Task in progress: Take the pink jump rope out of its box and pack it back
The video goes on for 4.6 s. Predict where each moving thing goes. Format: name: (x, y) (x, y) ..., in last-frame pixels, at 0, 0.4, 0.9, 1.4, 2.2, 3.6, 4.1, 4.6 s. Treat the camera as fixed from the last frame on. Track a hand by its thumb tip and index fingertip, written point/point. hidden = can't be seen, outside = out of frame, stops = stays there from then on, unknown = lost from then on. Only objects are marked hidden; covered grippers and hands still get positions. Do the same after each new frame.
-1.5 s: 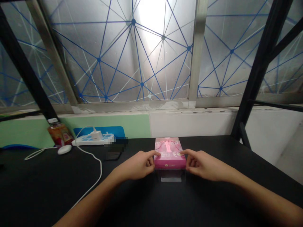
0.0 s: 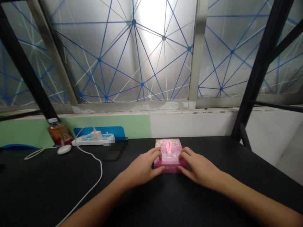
clear plastic box: (169, 155) (171, 156) (170, 156) (172, 156) (172, 149) (170, 145) stops
pink jump rope: (169, 151) (170, 151) (169, 152) (171, 153) (176, 166) (175, 178) (175, 176) (177, 173)
pink and white cardboard insert: (170, 160) (171, 160) (171, 161) (172, 161) (176, 184) (178, 190) (178, 190) (180, 187)
left hand: (164, 169)/(164, 161) (160, 168)/(165, 161) (155, 169)/(164, 160) (163, 167)/(167, 161) (165, 152)/(165, 149) (165, 168)/(164, 163) (167, 167)/(165, 161) (163, 153)/(165, 145)
right hand: (182, 168)/(180, 162) (185, 168)/(180, 162) (189, 169)/(179, 165) (184, 166)/(181, 163) (194, 217)/outside (183, 167)/(182, 165) (174, 193)/(167, 175) (176, 196)/(168, 180)

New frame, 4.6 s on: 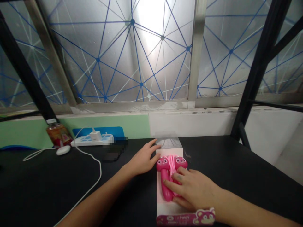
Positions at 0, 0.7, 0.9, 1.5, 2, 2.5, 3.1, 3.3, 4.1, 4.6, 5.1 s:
clear plastic box: (169, 144) (169, 149) (172, 152) (171, 152) (169, 154) (168, 156) stops
pink jump rope: (173, 175) (172, 173) (173, 165) (172, 159) (169, 157) (168, 153) stops
pink and white cardboard insert: (176, 190) (175, 185) (176, 177) (173, 176) (169, 165) (168, 161) stops
left hand: (160, 155)/(162, 146) (156, 159)/(161, 157) (159, 164)/(167, 160) (159, 162)/(165, 160) (157, 164)/(163, 161) (159, 169)/(161, 162) (152, 169)/(159, 164) (155, 167)/(158, 164) (157, 168)/(160, 165) (160, 169)/(159, 165) (159, 167)/(164, 159)
right hand: (172, 199)/(164, 183) (169, 198)/(164, 179) (170, 184)/(165, 170) outside/(166, 206) (181, 189)/(168, 182) (179, 167)/(176, 155) (185, 168)/(176, 162) (185, 169)/(178, 160) (181, 182)/(179, 175) (181, 168)/(176, 163) (181, 167)/(175, 162)

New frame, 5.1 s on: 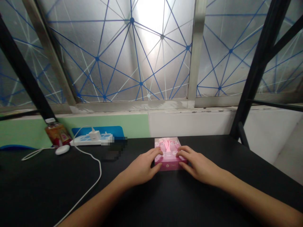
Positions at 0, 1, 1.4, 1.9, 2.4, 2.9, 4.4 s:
clear plastic box: (169, 154) (170, 155) (170, 154) (171, 150) (169, 144) stops
pink jump rope: (168, 149) (169, 151) (170, 153) (173, 158) (175, 177) (173, 179) (174, 176)
pink and white cardboard insert: (169, 158) (170, 160) (171, 164) (174, 175) (175, 193) stops
left hand: (160, 164)/(165, 156) (159, 166)/(167, 159) (162, 163)/(168, 159) (162, 156)/(165, 151) (160, 148)/(161, 143) (164, 170)/(164, 164) (165, 167)/(165, 160)
right hand: (183, 164)/(176, 159) (182, 163)/(178, 161) (183, 176)/(176, 159) (187, 215)/(192, 223) (183, 217)/(187, 222) (180, 171)/(177, 164) (170, 205)/(160, 183)

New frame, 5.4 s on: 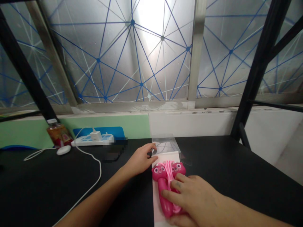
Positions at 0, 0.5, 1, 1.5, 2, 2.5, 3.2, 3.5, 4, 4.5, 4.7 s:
clear plastic box: (165, 146) (169, 152) (170, 150) (171, 153) (168, 156) stops
pink jump rope: (171, 185) (171, 167) (172, 162) (171, 156) (167, 156) (166, 153) stops
pink and white cardboard insert: (172, 198) (173, 180) (173, 183) (172, 172) (169, 168) (167, 162) stops
left hand: (157, 157)/(157, 152) (156, 163)/(163, 157) (157, 161)/(164, 156) (159, 164)/(164, 160) (159, 166)/(161, 161) (155, 168)/(159, 161) (154, 168)/(160, 162) (155, 168)/(161, 162) (155, 168)/(161, 162) (159, 170)/(159, 163) (159, 168)/(159, 162)
right hand: outside/(163, 195) (168, 188)/(164, 172) outside/(165, 221) (174, 215)/(163, 193) (179, 176)/(174, 154) (182, 169)/(178, 160) (182, 174)/(177, 174) (181, 180)/(175, 173) (182, 186)/(175, 173) (181, 168)/(174, 160) (180, 167)/(175, 160)

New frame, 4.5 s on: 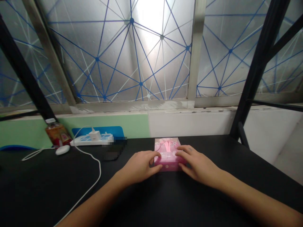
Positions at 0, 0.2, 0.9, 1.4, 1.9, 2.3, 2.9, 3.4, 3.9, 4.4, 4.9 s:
clear plastic box: (169, 154) (168, 154) (168, 154) (168, 155) (170, 155) (169, 157) (172, 152) (169, 143) stops
pink jump rope: (168, 150) (167, 149) (167, 150) (167, 150) (169, 151) (168, 152) (172, 155) (176, 176) (177, 184) (176, 185) (172, 185)
pink and white cardboard insert: (169, 158) (168, 158) (169, 158) (168, 159) (170, 160) (170, 162) (172, 169) (176, 192) (177, 198) (174, 197) (174, 197)
left hand: (161, 167)/(160, 161) (161, 165)/(160, 159) (159, 167)/(163, 159) (154, 168)/(162, 160) (162, 166)/(166, 160) (161, 167)/(165, 160) (165, 163)/(168, 159) (163, 150)/(164, 147) (162, 151)/(163, 141) (166, 178)/(166, 167) (161, 175)/(158, 167)
right hand: (183, 165)/(176, 157) (182, 164)/(176, 157) (183, 165)/(174, 158) (185, 168)/(174, 158) (183, 163)/(178, 160) (180, 167)/(182, 163) (184, 203)/(176, 196) outside outside (184, 176)/(180, 167) (179, 174)/(175, 166)

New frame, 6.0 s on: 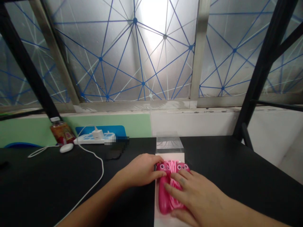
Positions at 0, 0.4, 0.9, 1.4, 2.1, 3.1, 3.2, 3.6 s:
clear plastic box: (169, 144) (169, 144) (169, 144) (167, 144) (171, 151) (171, 151) (171, 152) (169, 154)
pink jump rope: (176, 184) (175, 182) (176, 180) (175, 184) (172, 164) (171, 153) stops
pink and white cardboard insert: (176, 199) (175, 196) (177, 196) (177, 198) (175, 179) (173, 169) (173, 170) (170, 165)
left hand: (165, 175)/(165, 166) (166, 173)/(165, 163) (160, 152)/(163, 145) (159, 156)/(160, 150) (158, 162)/(166, 157) (159, 162)/(165, 160) (158, 162)/(165, 160) (161, 159)/(163, 158)
right hand: (172, 214)/(164, 187) (170, 217)/(159, 191) (175, 216)/(165, 190) outside/(166, 201) (171, 186)/(165, 170) (175, 211)/(165, 182) (180, 213)/(167, 184) (182, 173)/(176, 152)

